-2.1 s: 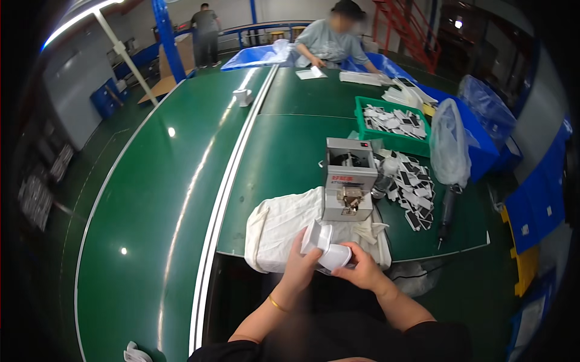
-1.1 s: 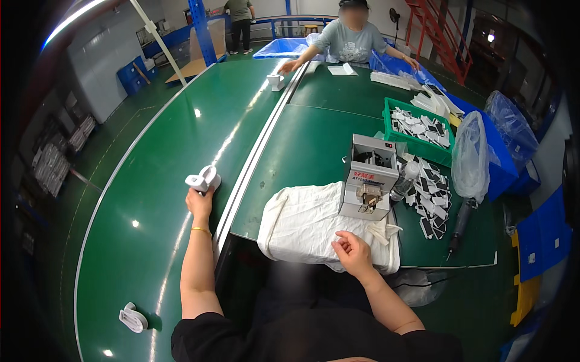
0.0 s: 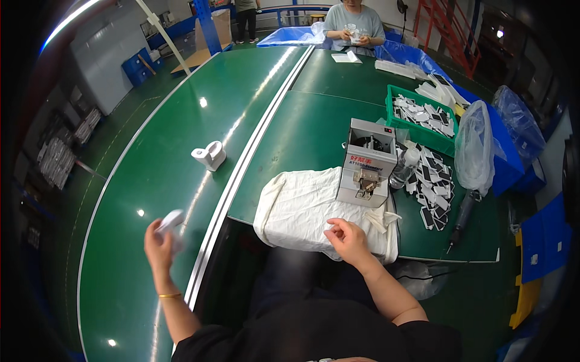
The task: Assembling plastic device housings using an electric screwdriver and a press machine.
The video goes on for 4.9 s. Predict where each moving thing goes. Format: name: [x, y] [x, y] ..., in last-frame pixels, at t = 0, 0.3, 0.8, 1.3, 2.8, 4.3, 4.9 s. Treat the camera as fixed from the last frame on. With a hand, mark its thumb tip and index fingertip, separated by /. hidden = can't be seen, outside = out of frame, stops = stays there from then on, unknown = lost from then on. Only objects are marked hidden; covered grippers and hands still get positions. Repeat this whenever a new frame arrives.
white plastic device housing: [169, 231] [295, 222] [348, 235] [348, 246] [347, 241] [344, 243] [345, 251]
white battery cover: hidden hidden hidden hidden [408, 217] [346, 247] [345, 258]
left hand: [166, 233]/[158, 220] [288, 209]/[287, 194] [339, 264]/[338, 220] [350, 276]/[341, 216] [350, 265]/[346, 216] [347, 265]/[341, 215] [347, 273]/[343, 222]
right hand: [326, 233]/[329, 222] [296, 265]/[315, 239] [372, 213]/[363, 210] [360, 225]/[350, 226] [419, 211]/[419, 203] [352, 240]/[349, 231] [351, 249]/[356, 231]

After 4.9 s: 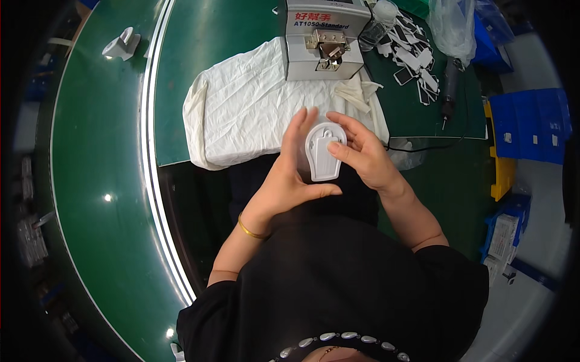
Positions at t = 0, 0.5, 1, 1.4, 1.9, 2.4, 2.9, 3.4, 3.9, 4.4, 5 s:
white plastic device housing: [324, 151] [326, 151] [315, 135] [316, 136] [315, 137] [320, 136] stops
white battery cover: [325, 157] [328, 161] [317, 140] [318, 141] [316, 140] [321, 140] stops
black electric screwdriver: [450, 88] [450, 88] [452, 83] [456, 82] outside [357, 13] [372, 74] [370, 76] [364, 76] [359, 75] [358, 73]
left hand: [337, 179]/[310, 111] [333, 168]/[301, 112] [336, 167]/[292, 98] [335, 169]/[293, 99] [333, 167]/[291, 99] [337, 167]/[295, 98] stops
right hand: [331, 145]/[327, 117] [333, 152]/[330, 121] [443, 84]/[457, 85] [462, 73]/[457, 56] [345, 1]/outside outside [395, 66]/outside [395, 65]/outside [382, 71]/outside [364, 65]/outside [358, 65]/outside

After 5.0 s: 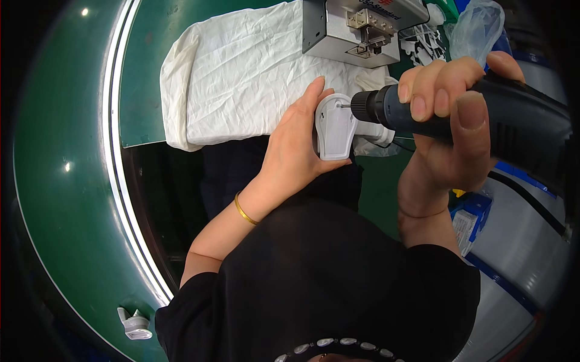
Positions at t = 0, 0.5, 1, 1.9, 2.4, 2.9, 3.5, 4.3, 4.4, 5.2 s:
small cream wiping rag: [374, 80] [374, 80] [374, 80] [374, 80] [371, 103] [369, 108] [386, 95] [378, 128] stops
left hand: [344, 161]/[319, 79] [343, 159]/[320, 79] [342, 159]/[317, 77] [334, 155]/[320, 91] [337, 155]/[326, 88] [338, 157]/[326, 90] [338, 155]/[327, 90] [343, 153]/[334, 91] stops
right hand: [477, 113]/[495, 37] [462, 104]/[483, 31] [466, 96]/[479, 38] [446, 74]/[451, 73] [378, 109]/[364, 98] [382, 121]/[361, 109] [394, 108]/[380, 101] [361, 115]/[361, 115] [361, 116]/[361, 116] [361, 111]/[369, 112]

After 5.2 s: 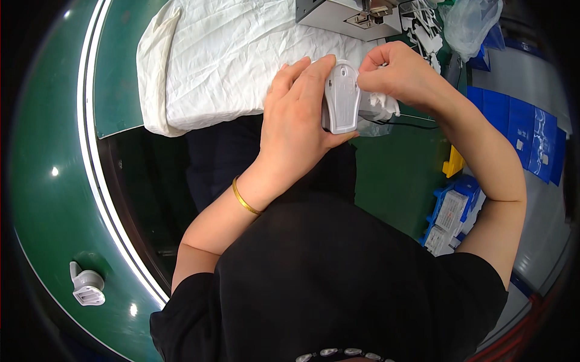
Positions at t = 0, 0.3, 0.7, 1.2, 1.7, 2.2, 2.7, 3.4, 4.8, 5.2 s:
white plastic device housing: [342, 98] [340, 97] [339, 97] [343, 95] [341, 95] [339, 96] [332, 105] hidden hidden hidden
white plastic device housing: [87, 285] [87, 285] [87, 285] [87, 285] [87, 285] [87, 285] [87, 285] [87, 285] [364, 94] [355, 101]
white battery cover: [344, 103] [343, 102] [342, 103] [348, 100] [344, 101] [340, 101] [324, 106] hidden hidden hidden
small cream wiping rag: [381, 102] [395, 90] [382, 89] [377, 87] [375, 91] [374, 96] [379, 60] stops
left hand: [344, 128]/[333, 60] [345, 130]/[332, 62] [344, 130]/[328, 63] [344, 124]/[332, 61] [341, 125]/[327, 63] [338, 127]/[323, 61] [343, 147]/[284, 38] unknown
right hand: [361, 84]/[368, 85] [374, 75]/[374, 74] [373, 88]/[365, 75] [364, 73]/[372, 64] [364, 83]/[364, 74] [363, 88]/[363, 80] [396, 50]/[403, 37] [313, 95]/[313, 27] [412, 36]/[418, 36] [423, 44]/[425, 27]

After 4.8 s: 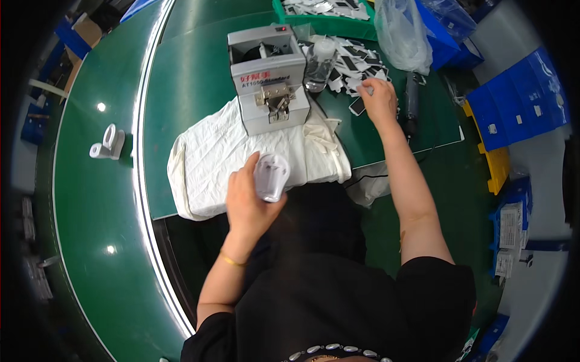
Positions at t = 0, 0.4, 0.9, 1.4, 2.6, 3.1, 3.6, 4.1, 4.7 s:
white plastic device housing: [270, 176] [281, 182] [278, 184] [286, 198] [285, 181] [285, 181] [291, 179] stops
white battery cover: [366, 91] [341, 100] [283, 189] [291, 205] [291, 186] [291, 186] [296, 186] stops
black electric screwdriver: [411, 102] [411, 102] [411, 102] [411, 102] [418, 100] [271, 70] [244, 78] [206, 142] [196, 144]
left hand: [277, 191]/[257, 155] [301, 203]/[257, 154] [302, 203]/[255, 152] [309, 227]/[255, 168] [302, 206]/[275, 158] [303, 205]/[272, 158] [302, 205]/[300, 173] stops
right hand: [360, 87]/[366, 84] [344, 99]/[341, 82] [286, 182]/[281, 168] [294, 191]/[288, 163] [419, 90]/[413, 88] [262, 44]/[277, 8] [250, 40]/[267, 7] [257, 131]/[273, 61] [265, 135]/[277, 66]

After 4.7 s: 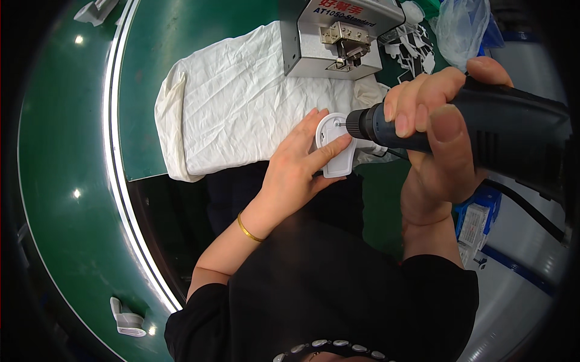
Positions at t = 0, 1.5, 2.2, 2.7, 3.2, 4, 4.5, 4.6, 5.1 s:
white plastic device housing: [335, 145] [337, 143] [205, 82] [72, 102] [79, 64] stops
white plastic device housing: [128, 319] [128, 319] [128, 319] [128, 319] [101, 314] [326, 139] [312, 145] stops
white battery cover: hidden hidden hidden hidden hidden hidden [418, 66] [418, 73] [370, 125]
black electric screwdriver: [462, 125] [496, 108] [437, 93] [446, 89] stops
left hand: [333, 176]/[349, 140] [328, 168]/[355, 143] [184, 109]/[166, 79] [95, 105]/[71, 120] [106, 278]/[85, 281] [343, 172]/[313, 98] [323, 174]/[293, 105] [323, 174]/[293, 105] [329, 175]/[300, 106]
right hand: [454, 125]/[475, 43] [472, 71]/[475, 45] [433, 76]/[433, 72] [452, 78]/[458, 72] [379, 82]/[382, 60] [386, 102]/[397, 84] [415, 71]/[418, 67] [420, 75]/[419, 68] [383, 119]/[384, 92]

